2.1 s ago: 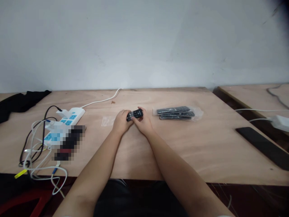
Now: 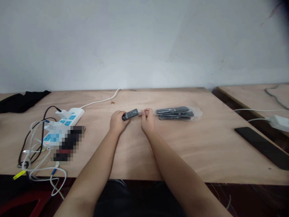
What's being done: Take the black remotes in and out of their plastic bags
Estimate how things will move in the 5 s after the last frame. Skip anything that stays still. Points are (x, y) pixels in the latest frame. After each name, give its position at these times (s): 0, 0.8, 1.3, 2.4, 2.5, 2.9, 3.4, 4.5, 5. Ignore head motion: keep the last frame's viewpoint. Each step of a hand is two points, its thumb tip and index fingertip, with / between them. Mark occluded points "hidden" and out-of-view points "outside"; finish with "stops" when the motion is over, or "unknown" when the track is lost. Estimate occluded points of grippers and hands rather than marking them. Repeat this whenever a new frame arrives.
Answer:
black remote control: (130, 115) (130, 116) (132, 119) (170, 128) (171, 124) (168, 119) (172, 120) stops
clear plastic bag: (133, 114) (133, 115) (134, 118) (172, 128) (174, 123) (171, 119) (177, 120) stops
left hand: (129, 118)/(127, 115) (129, 119)/(128, 116) (135, 122)/(132, 115) (122, 111)/(123, 118) (123, 111)/(122, 119) (123, 111)/(123, 119) (125, 112)/(123, 119) (133, 121)/(130, 114) unknown
right hand: (142, 111)/(143, 112) (141, 114)/(141, 110) (136, 120)/(130, 116) (166, 131)/(168, 118) (166, 128)/(169, 115) (162, 122)/(165, 111) (150, 126)/(148, 112) (136, 123)/(138, 115) (140, 121)/(142, 114)

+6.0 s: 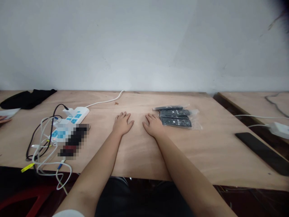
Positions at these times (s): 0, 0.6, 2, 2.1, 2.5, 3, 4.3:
black remote control: (176, 122) (176, 122) (141, 113) (141, 113) (137, 113) (132, 109) (133, 108)
clear plastic bag: (181, 122) (181, 122) (142, 114) (141, 113) (139, 114) (138, 109) (135, 109)
right hand: (143, 122)/(146, 115) (149, 122)/(148, 116) (144, 117)/(140, 112) (143, 116)/(139, 112) (140, 117)/(136, 114) (154, 110)/(152, 108) (147, 110)/(145, 114)

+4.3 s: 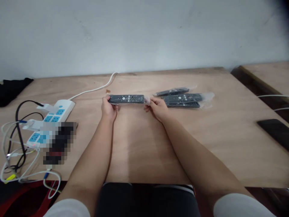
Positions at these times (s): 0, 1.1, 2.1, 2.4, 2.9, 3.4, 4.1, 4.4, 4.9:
black remote control: (126, 99) (127, 102) (128, 101) (129, 101) (131, 100) (131, 99) (134, 98) stops
clear plastic bag: (130, 99) (129, 102) (130, 101) (128, 100) (125, 98) (116, 97) (111, 95) (111, 96) (103, 97)
left hand: (107, 92)/(111, 97) (110, 89)/(111, 97) (110, 90)/(112, 97) (103, 90)/(108, 96) (114, 88)/(119, 98) (94, 90)/(108, 94) (97, 88)/(111, 94) (121, 91)/(121, 98) (90, 93)/(106, 93)
right hand: (145, 99)/(144, 103) (141, 106)/(144, 109) (142, 102)/(144, 107) (144, 100)/(146, 105) (144, 99)/(146, 105) (146, 96)/(147, 101) (149, 93)/(150, 97) stops

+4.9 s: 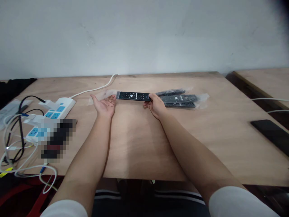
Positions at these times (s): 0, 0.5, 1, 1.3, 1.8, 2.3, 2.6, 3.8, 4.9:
black remote control: (134, 96) (135, 96) (134, 97) (135, 97) (135, 100) (135, 102) (134, 103) stops
clear plastic bag: (103, 96) (106, 95) (93, 93) (99, 97) stops
left hand: (91, 91)/(106, 92) (121, 92)/(118, 93) (97, 87)/(110, 91) (121, 89)/(122, 93) (132, 106)/(127, 99) (134, 108)/(130, 100) (135, 107)/(131, 101) (135, 129)/(132, 117) (135, 130)/(130, 118)
right hand: (148, 92)/(149, 97) (148, 91)/(149, 97) (148, 92)/(150, 97) (147, 92)/(150, 97) (143, 99)/(144, 96) (142, 102)/(140, 99) (143, 102)/(140, 97) (164, 109)/(164, 100) (170, 104)/(167, 102)

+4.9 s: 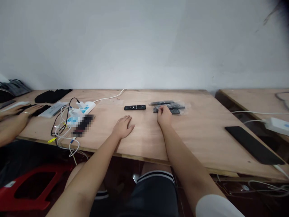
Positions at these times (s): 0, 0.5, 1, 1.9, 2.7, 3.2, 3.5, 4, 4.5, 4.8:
black remote control: (167, 108) (147, 106) (137, 109) (131, 113) (129, 116) (129, 116) (130, 115) (133, 115) (136, 114) (135, 113)
clear plastic bag: (171, 108) (150, 105) (139, 107) (133, 113) (130, 116) (130, 116) (130, 116) (128, 115) stops
left hand: (133, 125)/(132, 118) (134, 123)/(132, 117) (133, 115)/(133, 117) (118, 111)/(121, 114) (119, 111)/(122, 116) (119, 110)/(124, 116) (116, 110)/(122, 115) (111, 111)/(118, 114) (126, 116)/(125, 117) (124, 113)/(123, 116)
right hand: (160, 109)/(158, 108) (142, 114)/(140, 114) (135, 121)/(131, 122) (144, 113)/(144, 113) (139, 117)/(143, 121) (139, 116)/(143, 121) (141, 116)/(144, 120) (145, 114)/(146, 118) (146, 113)/(149, 113) (145, 114)/(148, 113)

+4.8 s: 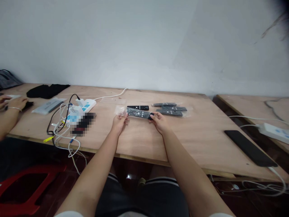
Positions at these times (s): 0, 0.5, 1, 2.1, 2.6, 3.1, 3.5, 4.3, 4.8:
clear plastic bag: (132, 112) (132, 112) (132, 112) (128, 110) (125, 110) (121, 108) (113, 102) (112, 107) (112, 107)
left hand: (128, 113)/(127, 115) (130, 113)/(129, 117) (132, 116)/(131, 116) (133, 116)/(133, 115) (129, 114)/(131, 112) (128, 111)/(128, 112) (118, 101)/(116, 99) (137, 121)/(135, 112) (131, 117)/(130, 112)

